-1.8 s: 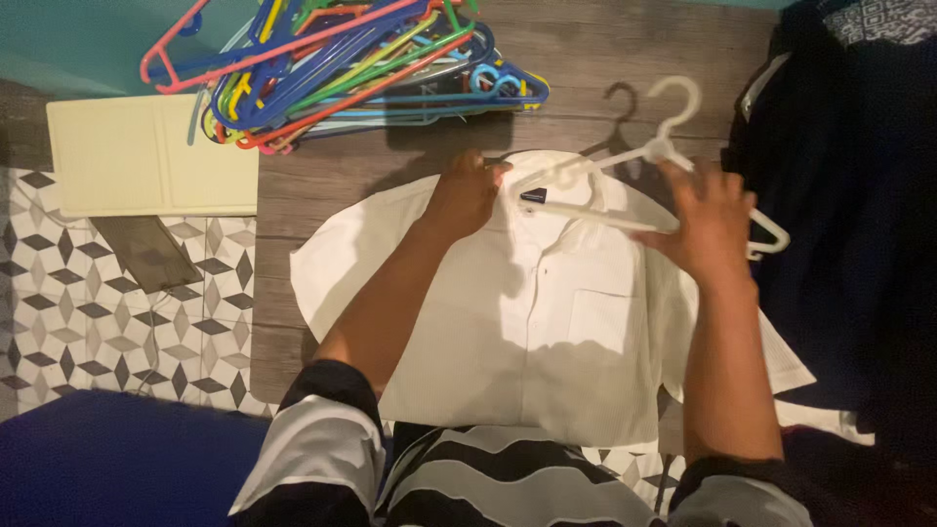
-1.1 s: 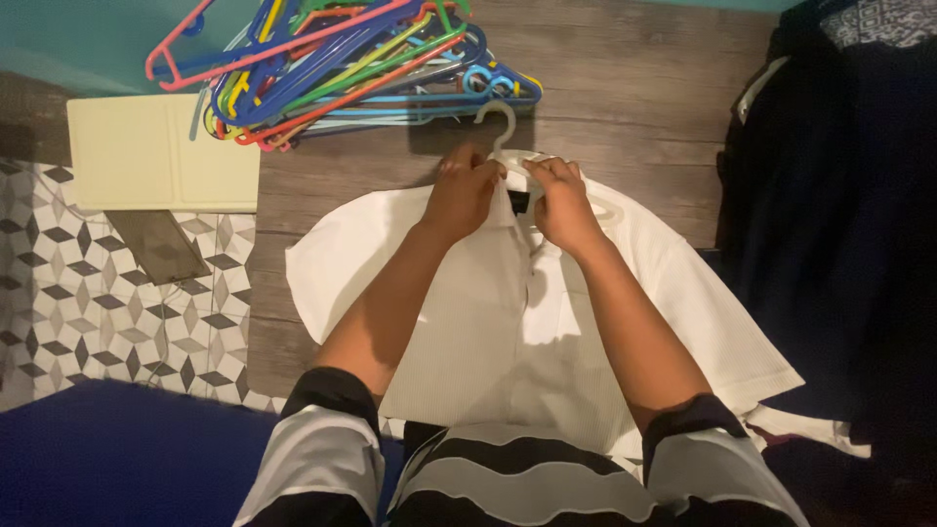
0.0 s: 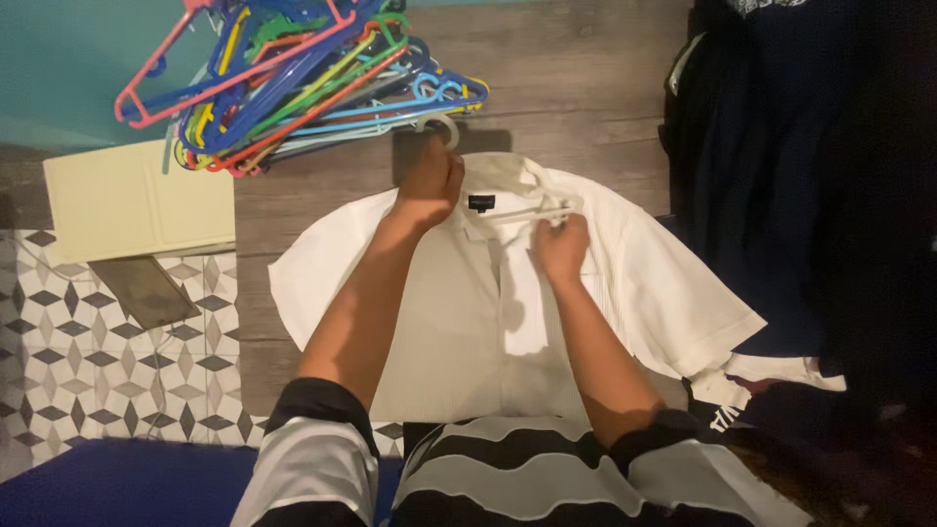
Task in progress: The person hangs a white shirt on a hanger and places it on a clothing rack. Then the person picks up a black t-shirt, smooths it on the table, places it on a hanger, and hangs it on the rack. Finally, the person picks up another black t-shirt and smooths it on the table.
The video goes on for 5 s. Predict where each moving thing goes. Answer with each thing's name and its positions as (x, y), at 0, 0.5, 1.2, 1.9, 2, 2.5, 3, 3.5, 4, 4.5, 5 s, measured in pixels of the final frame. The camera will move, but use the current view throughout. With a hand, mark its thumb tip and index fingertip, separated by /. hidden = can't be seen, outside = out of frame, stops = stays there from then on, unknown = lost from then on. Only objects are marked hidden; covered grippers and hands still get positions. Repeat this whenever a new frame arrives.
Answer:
white short-sleeved shirt: (501, 293) (502, 292) (499, 298) (510, 275) (511, 277) (511, 273) (515, 276) (511, 273) (511, 279) (513, 272) (512, 268)
white plastic hanger: (476, 184) (495, 178) (480, 154) (502, 138) stops
left hand: (457, 159)/(447, 153) (485, 171)/(478, 157) (489, 161)/(481, 135) (487, 237)/(495, 220) (490, 224)/(494, 217) (509, 245)/(499, 247) (509, 236)/(510, 237) (505, 238)/(508, 239) (504, 241)/(506, 241) (511, 230)/(510, 237) (501, 228)/(500, 226)
right hand: (545, 217)/(555, 210) (548, 209)/(555, 211) (540, 187)/(542, 174) (512, 228)/(512, 215) (510, 226)/(514, 215) (522, 226)/(536, 216) (524, 241)/(528, 235) (520, 240)/(525, 236) (522, 244)/(524, 232) (513, 241)/(524, 227) (517, 235)/(519, 228)

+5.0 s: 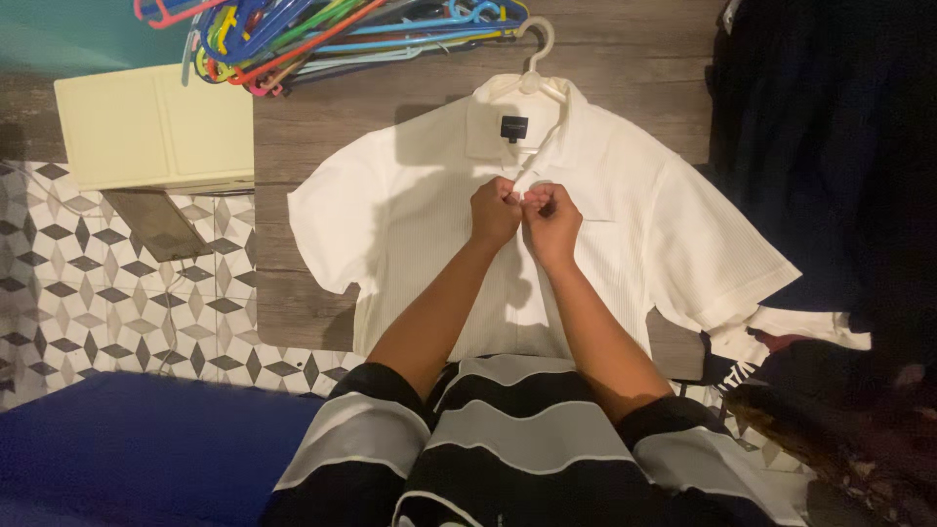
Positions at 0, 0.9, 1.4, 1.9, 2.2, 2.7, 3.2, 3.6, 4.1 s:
white short-sleeved shirt: (524, 234) (524, 237) (522, 233) (524, 227) (518, 227) (510, 246) (504, 257) (532, 334) (539, 489)
white plastic hanger: (530, 83) (530, 83) (530, 83) (530, 83) (530, 83) (510, 98) (514, 128) (586, 316) outside
left hand: (514, 194)/(513, 192) (516, 196)/(514, 203) (519, 186)/(514, 187) (519, 187)/(518, 168) (502, 182)/(497, 163) (427, 149)/(417, 132) (410, 168)/(404, 144) (413, 256)/(402, 235) (405, 459)/(401, 438)
right hand: (531, 199)/(534, 192) (524, 203)/(525, 204) (532, 195)/(530, 198) (534, 190)/(531, 191) (535, 187)/(532, 189) (577, 140)/(577, 122) (585, 161)/(587, 148) (674, 285)/(687, 259) (731, 489)/(742, 474)

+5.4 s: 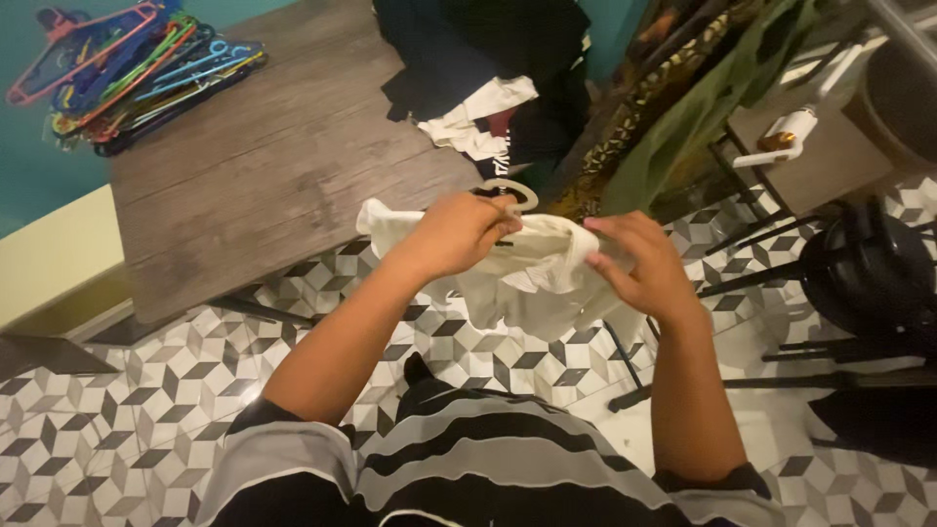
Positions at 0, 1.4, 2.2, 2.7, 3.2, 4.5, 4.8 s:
white short-sleeved shirt: (520, 275) (538, 246) (650, 189) (684, 176) (684, 154) (672, 158) (664, 161)
white plastic hanger: (505, 212) (624, 154) (775, 106) (885, 30) outside outside outside
left hand: (513, 227)/(511, 224) (613, 191)/(597, 193) (621, 176)/(620, 168) (679, 136)/(671, 130) (680, 115)/(670, 112) (676, 91)/(659, 87) (659, 101)/(668, 81)
right hand: (588, 259)/(591, 225) (596, 208)/(615, 187) (713, 145)/(722, 131) (791, 97)/(800, 88) (755, 77)/(763, 60) (739, 81)/(753, 52) (738, 83)/(749, 56)

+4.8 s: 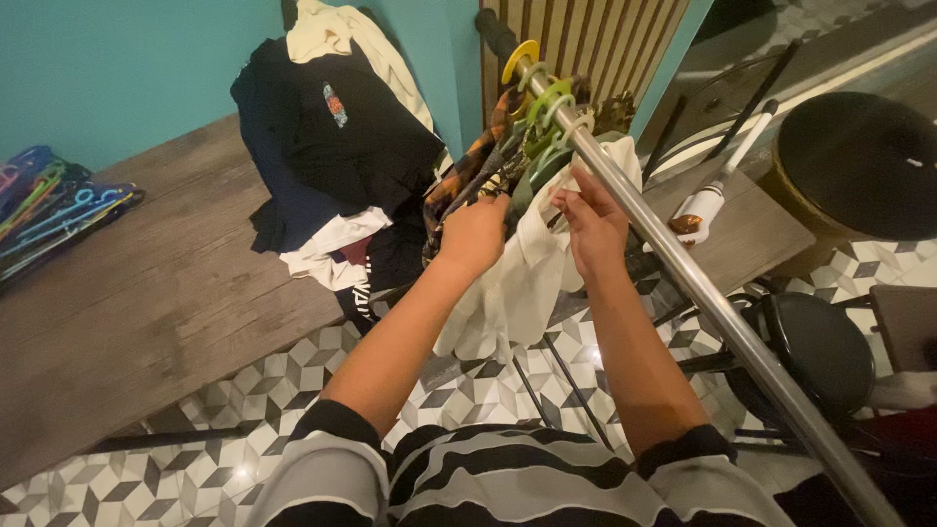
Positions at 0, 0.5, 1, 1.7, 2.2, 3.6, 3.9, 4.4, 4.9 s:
white short-sleeved shirt: (524, 278) (524, 278) (502, 275) (489, 283) (484, 272) (492, 255) stops
white plastic hanger: (568, 168) (566, 162) (555, 127) stops
left hand: (499, 227)/(502, 207) (509, 225)/(499, 210) (487, 185)/(473, 186) (498, 179)/(478, 173) (545, 111)/(533, 108) (487, 54)/(477, 51) (485, 49)/(478, 55) (508, 60)/(497, 54) (503, 51)/(489, 55)
right hand: (571, 197)/(576, 172) (571, 201)/(577, 175) (535, 243)/(541, 217) (502, 250)/(499, 230) (500, 252)/(493, 231) (548, 180)/(538, 122) stops

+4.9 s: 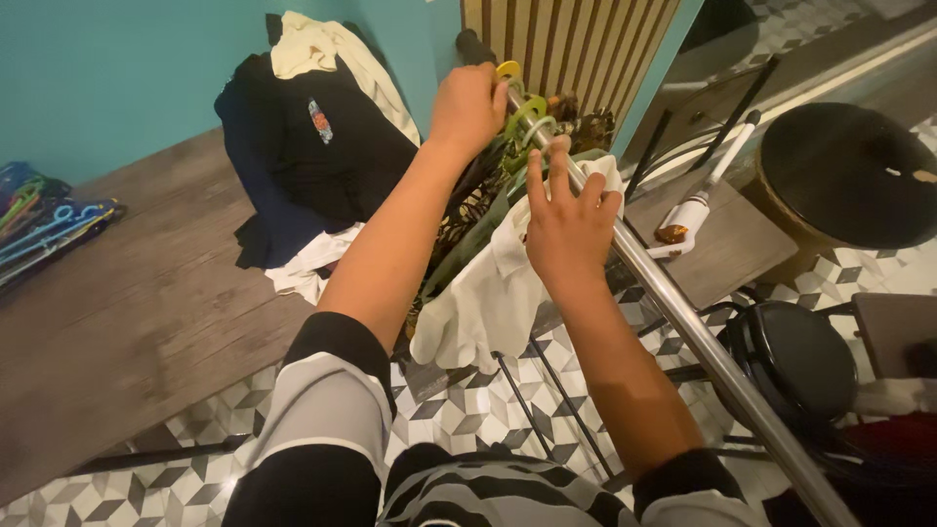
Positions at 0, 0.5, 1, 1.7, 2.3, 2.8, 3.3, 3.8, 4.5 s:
white plastic hanger: (548, 148) (548, 148) hidden hidden hidden hidden hidden (574, 224) (567, 215)
left hand: (506, 83)/(492, 87) (514, 155)/(502, 153) (507, 237)/(501, 236) (511, 223)/(494, 223) (529, 134)/(537, 117) (531, 135)/(549, 115) (530, 139)/(544, 126) (532, 159)/(548, 141) (541, 165)/(557, 141)
right hand: (553, 207)/(541, 152) (539, 217)/(564, 163) (532, 167)/(572, 146) (526, 171)/(561, 129) (536, 200)/(577, 180) (532, 185)/(567, 143) (529, 182)/(564, 154) (549, 213)/(583, 165) (542, 201)/(574, 182)

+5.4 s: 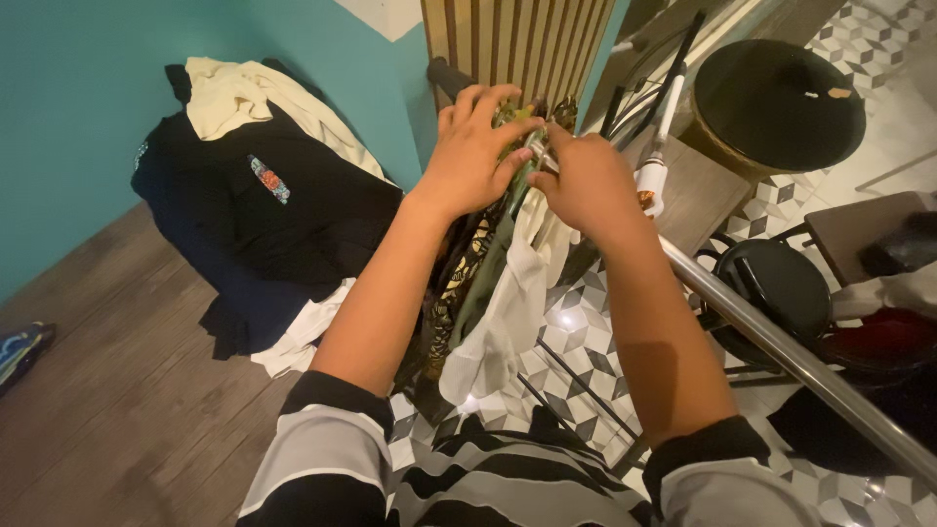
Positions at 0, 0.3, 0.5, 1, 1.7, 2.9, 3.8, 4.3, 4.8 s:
white short-sleeved shirt: (512, 293) (510, 285) (510, 288) (534, 278) (523, 295) (557, 286) (544, 308) stops
left hand: (525, 154)/(537, 126) (522, 146)/(537, 120) (520, 145)/(533, 113) (516, 299)/(497, 301) (500, 314)/(487, 320) (516, 311)/(506, 304) (536, 170)/(537, 148) (539, 169)/(511, 146) (529, 411)/(523, 388)
right hand: (529, 181)/(548, 125) (529, 177)/(550, 120) (526, 173)/(555, 112) (532, 264)/(538, 255) (531, 294)/(533, 284) (593, 228)/(597, 213) (599, 234)/(606, 191) (605, 230)/(605, 193) (592, 250)/(600, 210)

